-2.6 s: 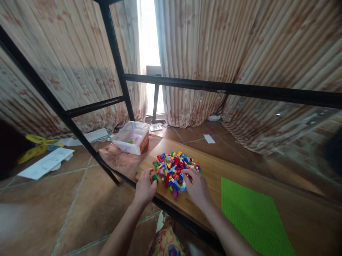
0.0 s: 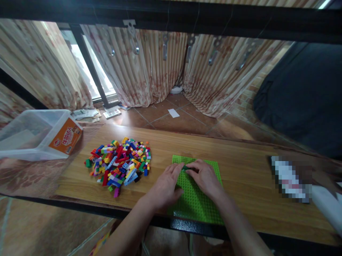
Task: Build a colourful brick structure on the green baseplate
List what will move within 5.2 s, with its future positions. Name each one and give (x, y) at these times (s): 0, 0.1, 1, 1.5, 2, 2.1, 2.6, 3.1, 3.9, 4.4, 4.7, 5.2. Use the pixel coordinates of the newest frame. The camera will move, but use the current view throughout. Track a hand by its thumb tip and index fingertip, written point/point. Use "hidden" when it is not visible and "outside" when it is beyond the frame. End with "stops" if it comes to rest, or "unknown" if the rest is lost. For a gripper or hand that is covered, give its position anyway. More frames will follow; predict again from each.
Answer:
dark green brick: (185, 168) (185, 168) hidden hidden (186, 166) (189, 165) (186, 173) (186, 175) (187, 172) (184, 170) stops
left hand: (179, 190)/(185, 165) (180, 187)/(186, 168) (183, 184)/(185, 168) (184, 184)/(186, 168) (179, 180)/(182, 160) stops
right hand: (187, 170)/(185, 168) (188, 170)/(184, 168) (187, 169)/(184, 167) (187, 169)/(185, 166) (190, 168)/(187, 165) (191, 168)/(188, 166) (189, 176)/(187, 174) (193, 178)/(190, 181) (190, 175)/(187, 173) (188, 172)/(185, 169) stops

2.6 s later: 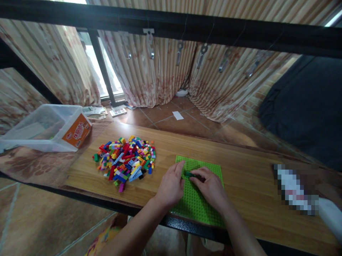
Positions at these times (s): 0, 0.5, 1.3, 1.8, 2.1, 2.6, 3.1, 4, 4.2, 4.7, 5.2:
left hand: (181, 181)/(185, 163) (182, 180)/(186, 163) (182, 181)/(185, 163) (182, 180)/(186, 163) (182, 181)/(186, 163) (182, 180)/(186, 163) (183, 183)/(189, 169) (179, 171)/(185, 158) (184, 180)/(189, 167) (183, 178)/(186, 169) (151, 153)/(156, 148)
right hand: (191, 177)/(189, 175) (195, 180)/(192, 183) (193, 176)/(190, 174) (191, 173)/(188, 170) (191, 171)/(188, 169) (190, 171)/(187, 169) (190, 171)/(187, 169) (205, 170)/(199, 166) (195, 175)/(190, 170) (192, 175)/(190, 170) (191, 174)/(189, 169)

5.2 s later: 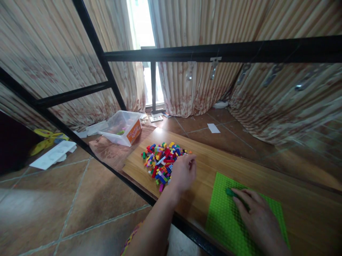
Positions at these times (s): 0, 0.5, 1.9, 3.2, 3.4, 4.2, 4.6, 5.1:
left hand: (194, 161)/(198, 158) (168, 168)/(172, 163) (220, 184)/(223, 182) (231, 202)/(235, 191) (232, 206)/(237, 192) (175, 149)/(177, 145) (152, 144)/(149, 139) (146, 141)/(146, 138)
right hand: (235, 197)/(232, 191) (233, 195)/(230, 189) (239, 191)/(235, 187) (240, 194)/(234, 191) (240, 196)/(234, 192) (240, 199)/(238, 194) (242, 198)/(241, 193) (172, 144)/(171, 141)

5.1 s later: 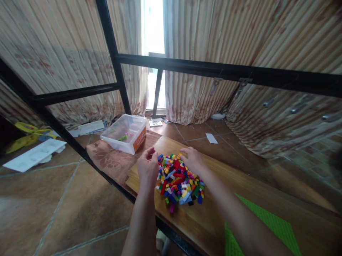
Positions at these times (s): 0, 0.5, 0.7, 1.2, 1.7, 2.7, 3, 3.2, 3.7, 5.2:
yellow brick: hidden (178, 154) (190, 149) (282, 229) (271, 222) (263, 220) (261, 218) (258, 218) (261, 217) hidden
left hand: (157, 152)/(155, 147) (158, 152)/(157, 149) (162, 152)/(161, 149) (227, 190)/(230, 188) (241, 206)/(245, 203) (250, 225)/(256, 215) (248, 225)/(253, 216) (246, 222)/(253, 215) (241, 224)/(256, 215) (241, 207)/(242, 206)
right hand: (181, 156)/(180, 152) (177, 156)/(176, 152) (190, 151)/(189, 144) (276, 223)/(260, 208) (271, 233)/(260, 209) (258, 219)/(252, 216) (258, 218)/(252, 216) (254, 217)/(252, 215) (256, 216)/(252, 211) (244, 207)/(241, 207)

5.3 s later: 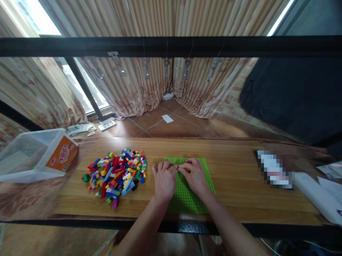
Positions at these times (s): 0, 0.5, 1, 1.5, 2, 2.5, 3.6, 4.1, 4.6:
red brick: hidden hidden hidden hidden hidden hidden (174, 171) (172, 170) (154, 172)
white and pink brick piece: hidden hidden hidden hidden hidden hidden (173, 178) (174, 179) (162, 174)
left hand: (175, 169)/(177, 168) (177, 172)/(179, 163) (193, 187)/(186, 168) (197, 188)/(187, 166) (163, 163)/(159, 151) (111, 170)/(114, 164) (176, 172)/(176, 179) (177, 173)/(176, 175) (153, 173)/(155, 175)
right hand: (179, 168)/(177, 168) (193, 169)/(190, 166) (190, 169)/(188, 169) (192, 170)/(190, 166) (194, 169)/(194, 164) (191, 171)/(191, 168) (176, 172)/(174, 170) (172, 173)/(173, 173) (159, 174)/(159, 176)

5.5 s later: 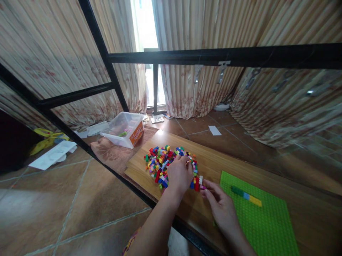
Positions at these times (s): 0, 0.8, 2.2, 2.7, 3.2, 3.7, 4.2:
small orange, blue and yellow brick cluster: hidden hidden (219, 182) (223, 185) (225, 187) (221, 182) (220, 183)
yellow, blue and purple brick assembly: hidden (138, 171) (148, 169) stops
left hand: (188, 162)/(190, 163) (162, 161)/(162, 156) (225, 182)/(221, 177) (227, 185)/(221, 177) (229, 190)/(227, 177) (226, 184)/(220, 175) (225, 185)/(220, 176)
right hand: (205, 189)/(202, 182) (208, 192)/(204, 187) (223, 186)/(218, 177) (232, 182)/(223, 183) (231, 181)/(225, 189) (227, 182)/(222, 183) (226, 183)/(221, 184)

